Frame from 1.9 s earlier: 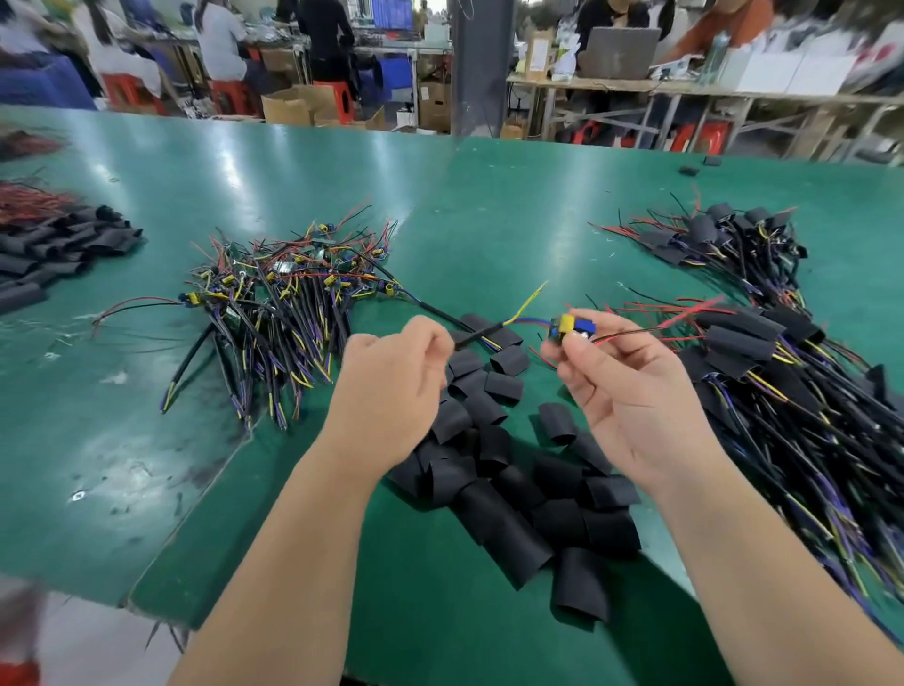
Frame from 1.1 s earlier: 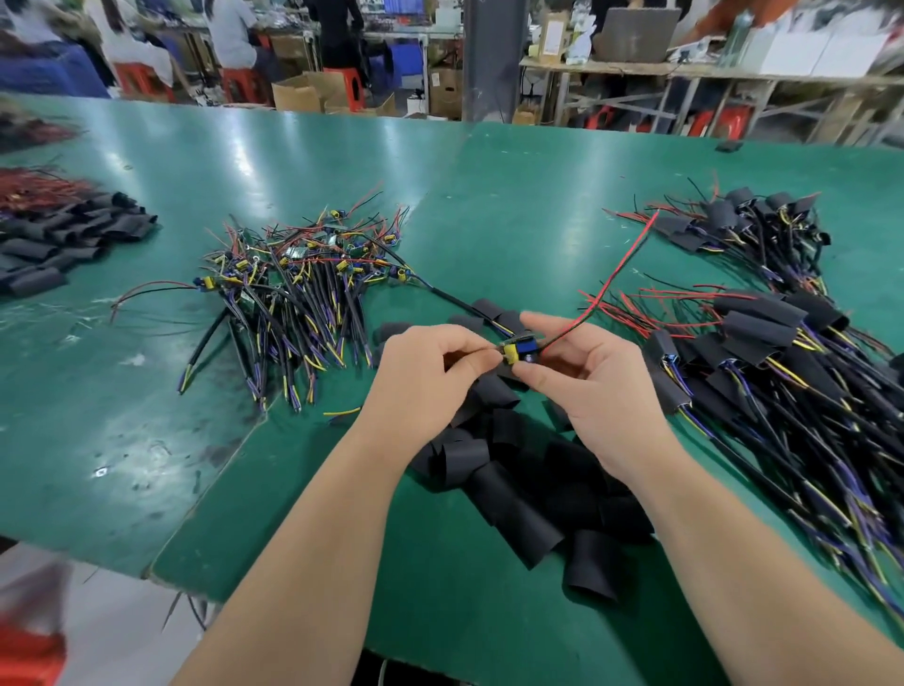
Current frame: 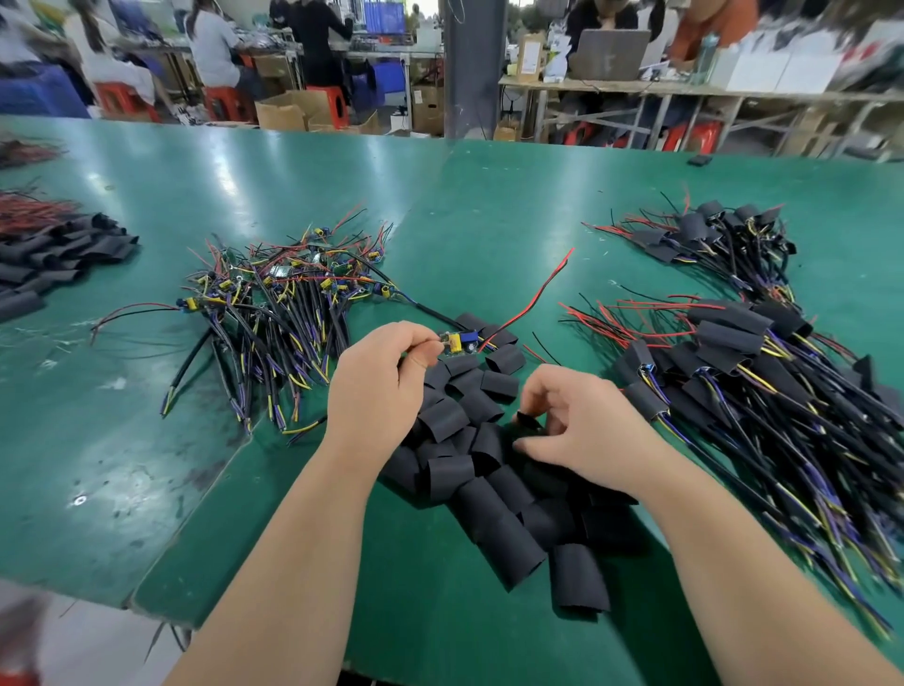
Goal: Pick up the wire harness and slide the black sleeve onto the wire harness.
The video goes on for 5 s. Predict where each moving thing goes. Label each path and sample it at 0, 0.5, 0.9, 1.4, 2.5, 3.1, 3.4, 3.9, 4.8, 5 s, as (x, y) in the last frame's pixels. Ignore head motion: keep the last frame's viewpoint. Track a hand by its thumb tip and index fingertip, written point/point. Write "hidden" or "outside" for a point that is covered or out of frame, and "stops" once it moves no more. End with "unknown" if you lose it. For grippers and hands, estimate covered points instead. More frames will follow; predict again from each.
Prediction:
wire harness with small circuit board: (460, 341) (471, 348) (486, 362) (491, 379) (503, 364) (511, 352) (511, 351) (517, 360) stops
black sleeve: (531, 421) (634, 317) (655, 325) (660, 321) (589, 337) (558, 350) (555, 351) (543, 359) (529, 367) (526, 366)
left hand: (427, 340)/(433, 342) (433, 344)/(445, 343) (448, 353)/(464, 356) (461, 362)/(468, 368) (468, 352)/(473, 367) (483, 345)/(495, 359) (482, 347)/(494, 365) (491, 357)/(501, 366) (497, 361)/(496, 380) (499, 358)/(492, 382)
right hand: (517, 446)/(524, 419) (657, 297)/(640, 314) (669, 297)/(643, 315) (686, 290)/(656, 325) (607, 321)/(599, 311) (555, 365)/(567, 332) (553, 376)/(561, 327) (546, 367)/(542, 346) (541, 371)/(518, 354) (546, 369)/(520, 342)

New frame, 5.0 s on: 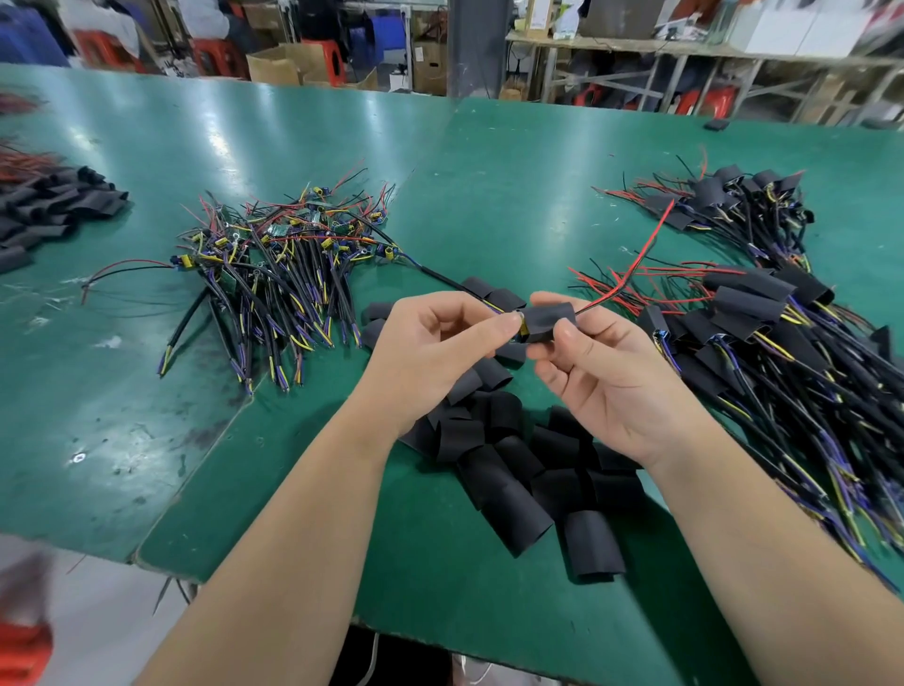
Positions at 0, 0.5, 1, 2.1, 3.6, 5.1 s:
wire harness with small circuit board: (534, 324) (526, 327) (536, 317) (755, 211) hidden hidden
black sleeve: (549, 320) (538, 324) (539, 316) (760, 208) hidden hidden
wire harness with small circuit board: hidden hidden hidden hidden (622, 274) (512, 324)
black sleeve: (565, 423) (565, 423) (565, 423) (565, 423) (565, 423) (590, 355)
left hand: (513, 318)/(506, 342) (513, 326)/(479, 341) (503, 326)/(501, 330) (399, 267)/(426, 282) (431, 291)/(447, 306) (487, 325)/(493, 319)
right hand: (564, 328)/(536, 301) (564, 324)/(522, 306) (567, 309)/(530, 283) (758, 206)/(756, 214) (635, 276)/(621, 249) (579, 378)/(618, 379)

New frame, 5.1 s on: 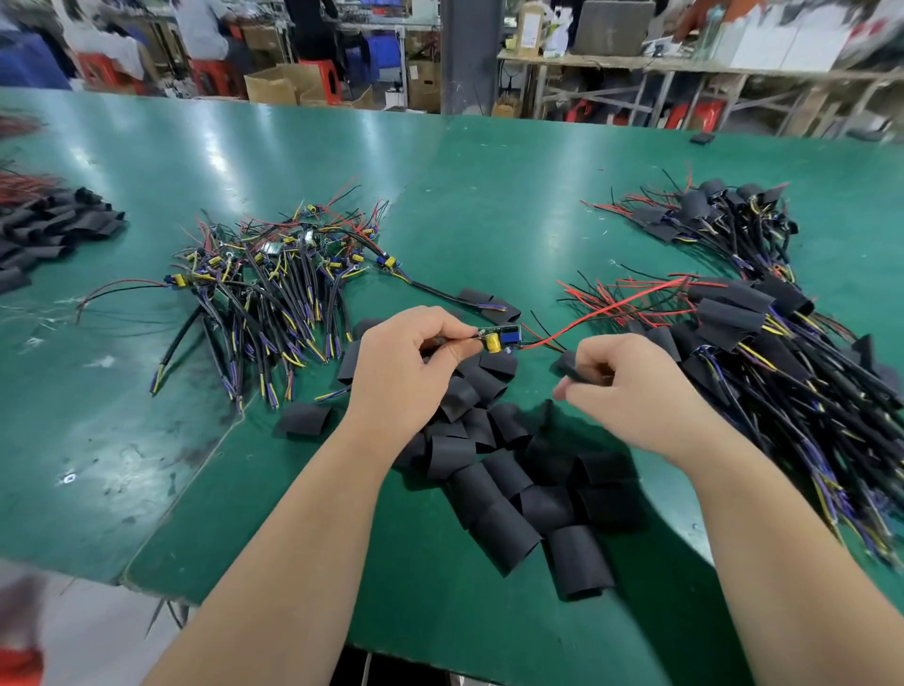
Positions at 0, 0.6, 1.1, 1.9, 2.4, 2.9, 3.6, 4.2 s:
wire harness with small circuit board: (499, 339) (494, 337) (492, 338) (482, 334) (480, 337) (489, 332) (516, 344) (513, 345)
black sleeve: (576, 369) (656, 297) (711, 279) (680, 289) (674, 284) (606, 305) (564, 336) (555, 337)
left hand: (475, 340)/(479, 334) (465, 338)/(472, 335) (463, 338)/(471, 335) (453, 333)/(456, 329) (452, 335)/(453, 330) (460, 334)/(463, 333) (495, 349)/(499, 346) (493, 347)/(498, 345)
right hand: (566, 391)/(604, 393) (606, 312)/(627, 332) (734, 262)/(709, 266) (706, 258)/(679, 298) (709, 255)/(670, 285) (610, 310)/(626, 309) (565, 351)/(563, 324) (557, 349)/(558, 331)

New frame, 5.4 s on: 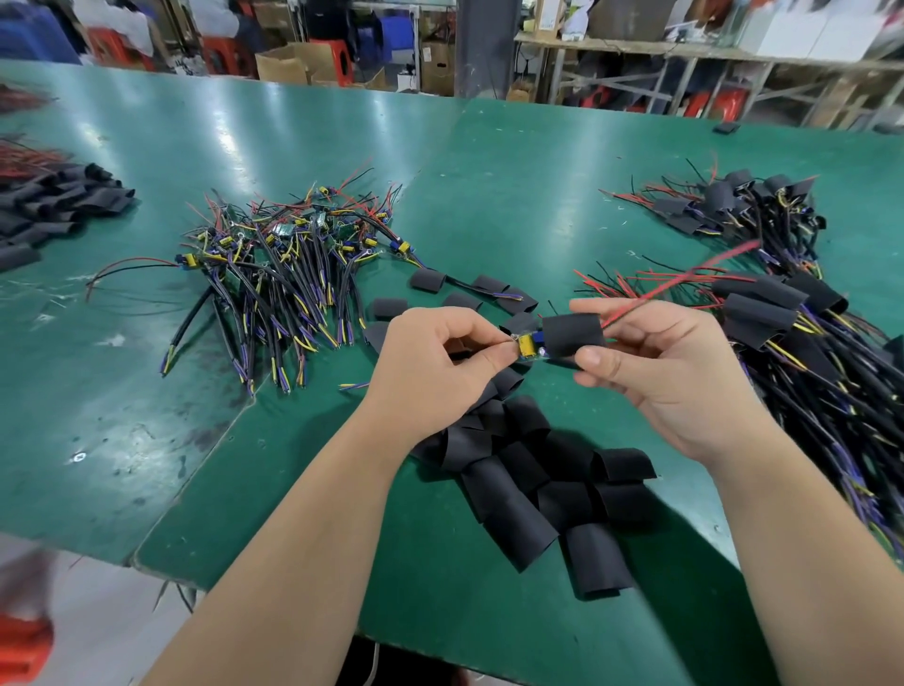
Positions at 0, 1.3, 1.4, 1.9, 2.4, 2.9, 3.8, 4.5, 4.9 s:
wire harness with small circuit board: (534, 344) (539, 341) (538, 340) (544, 339) (536, 329) (542, 326) (541, 317) (545, 322) (540, 328)
black sleeve: (572, 334) (576, 333) (576, 332) (567, 329) (555, 325) (557, 320) (557, 315) (559, 317) (543, 326)
left hand: (515, 346)/(517, 348) (520, 347)/(521, 346) (521, 347)/(522, 346) (524, 351)/(523, 355) (520, 333)/(527, 328) (517, 324)/(516, 333) (513, 311)/(524, 297) (514, 330)/(518, 322) (510, 331)/(513, 321)
right hand: (582, 365)/(569, 313) (606, 340)/(596, 324) (622, 334)/(603, 324) (584, 325)/(580, 306) (569, 335)/(549, 288) (579, 322)/(548, 287) (585, 308)/(560, 300) (591, 303)/(553, 301) (575, 316)/(538, 310)

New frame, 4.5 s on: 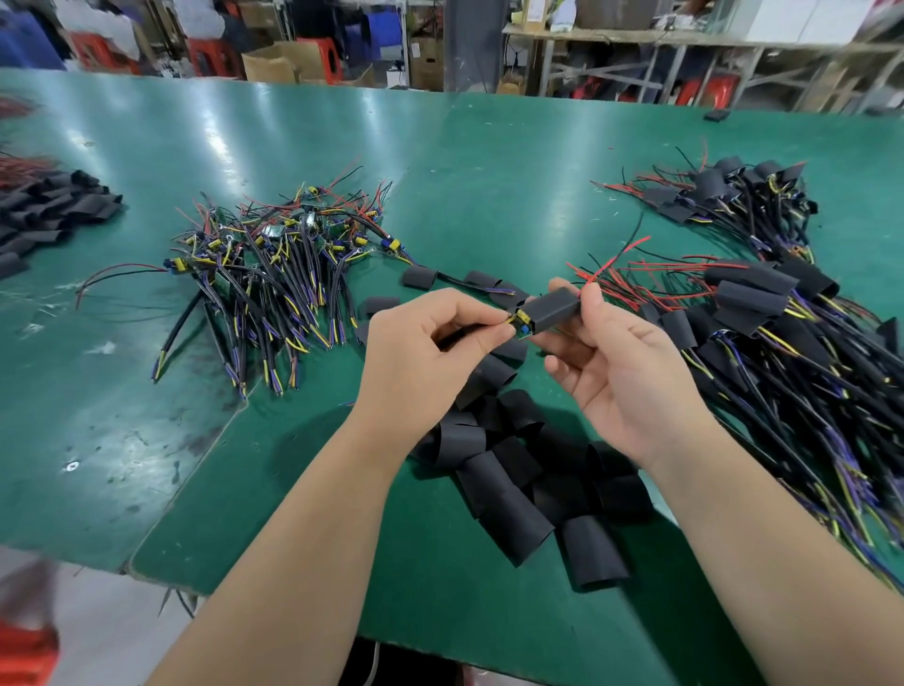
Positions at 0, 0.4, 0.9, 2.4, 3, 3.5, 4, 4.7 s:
wire harness with small circuit board: (535, 315) (531, 321) (523, 315) (520, 313) (541, 315) (551, 316) (536, 304) (553, 312)
black sleeve: (549, 310) (534, 319) (525, 313) (523, 312) (552, 314) (561, 316) (548, 303) (558, 311)
left hand: (505, 324)/(509, 316) (502, 325)/(503, 315) (498, 329)/(479, 312) (485, 315)/(489, 308) (513, 323)/(508, 316) (519, 320)/(516, 316) (506, 312)/(511, 308) (478, 292)/(492, 285)
right hand: (581, 294)/(543, 293) (565, 308)/(528, 303) (519, 333)/(519, 282) (552, 302)/(519, 289) (549, 336)/(545, 289) (556, 326)/(546, 305) (572, 316)/(564, 283) (572, 293)/(577, 306)

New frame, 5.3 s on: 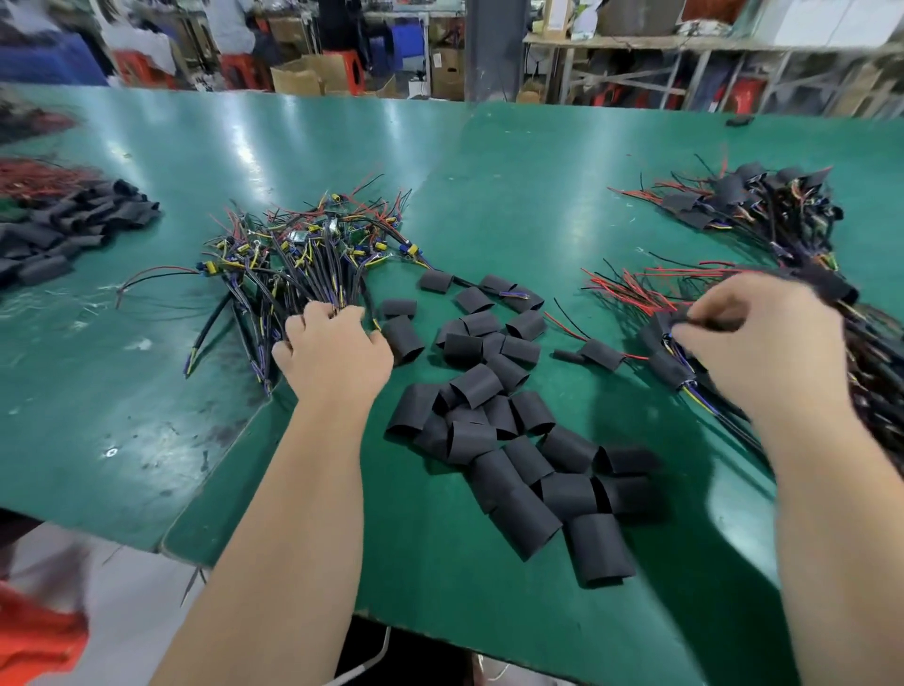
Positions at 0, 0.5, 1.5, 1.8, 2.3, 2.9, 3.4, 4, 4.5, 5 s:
wire harness with small circuit board: hidden hidden (615, 284) (583, 308) (549, 317) (514, 314) (492, 295) (497, 291) (490, 285) (508, 303)
black sleeve: (600, 355) (600, 355) hidden hidden hidden (595, 355) (597, 373) (618, 311) (685, 258) (691, 263)
left hand: (368, 327)/(356, 308) (363, 308)/(352, 333) (399, 270)/(420, 276) (481, 290)/(479, 264) (513, 322)/(511, 315) (480, 308)/(486, 303) (457, 298)/(465, 295) (466, 294)/(475, 295) (462, 292)/(471, 292) (476, 309)/(484, 311)
right hand: (677, 328)/(688, 325) (700, 362)/(699, 381) (603, 311)/(607, 239) (579, 321)/(578, 298) (557, 340)/(549, 290) (573, 357)/(588, 334) (584, 380)/(602, 366) (599, 315)/(612, 293) (721, 254)/(668, 251) (725, 252)/(687, 267)

